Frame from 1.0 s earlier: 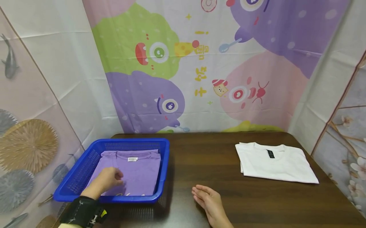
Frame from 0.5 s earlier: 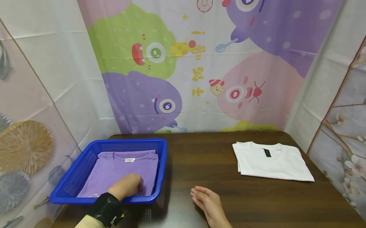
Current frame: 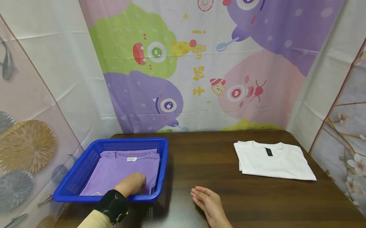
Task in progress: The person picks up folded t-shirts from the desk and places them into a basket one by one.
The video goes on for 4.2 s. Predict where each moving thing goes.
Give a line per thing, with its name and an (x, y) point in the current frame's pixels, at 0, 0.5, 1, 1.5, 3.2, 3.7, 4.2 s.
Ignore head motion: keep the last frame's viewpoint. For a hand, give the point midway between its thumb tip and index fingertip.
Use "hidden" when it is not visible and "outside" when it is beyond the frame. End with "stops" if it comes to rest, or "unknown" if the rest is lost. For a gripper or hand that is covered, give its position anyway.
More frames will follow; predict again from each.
right hand: (192, 186) (195, 185) (200, 182) (211, 178) (307, 177) unknown

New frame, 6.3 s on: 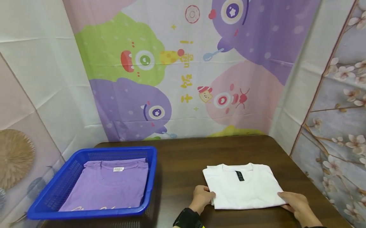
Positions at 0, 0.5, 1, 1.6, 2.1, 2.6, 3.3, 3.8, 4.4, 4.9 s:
folded white t-shirt: (243, 187) (230, 194) (230, 194) (209, 203) (200, 207) (200, 206) (202, 205) (202, 204) (201, 200) (194, 197)
left hand: (210, 190) (196, 196) (194, 190) (173, 199) (163, 199) (165, 194) (169, 191) (170, 191) (170, 187) (162, 184)

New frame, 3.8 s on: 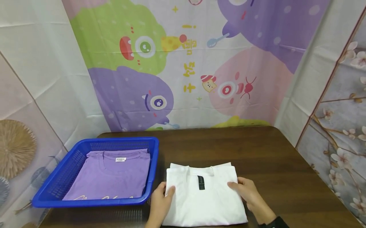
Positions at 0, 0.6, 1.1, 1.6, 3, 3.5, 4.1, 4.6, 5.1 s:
folded white t-shirt: (204, 196) (203, 192) (195, 189) (175, 187) (98, 166) (94, 170) (95, 176) (101, 174) (111, 175)
left hand: (172, 183) (172, 179) (163, 176) (140, 173) (57, 163) (59, 166) (58, 180) (64, 177) (77, 171)
right hand: (225, 180) (224, 178) (218, 176) (201, 174) (143, 158) (137, 163) (138, 170) (144, 168) (171, 170)

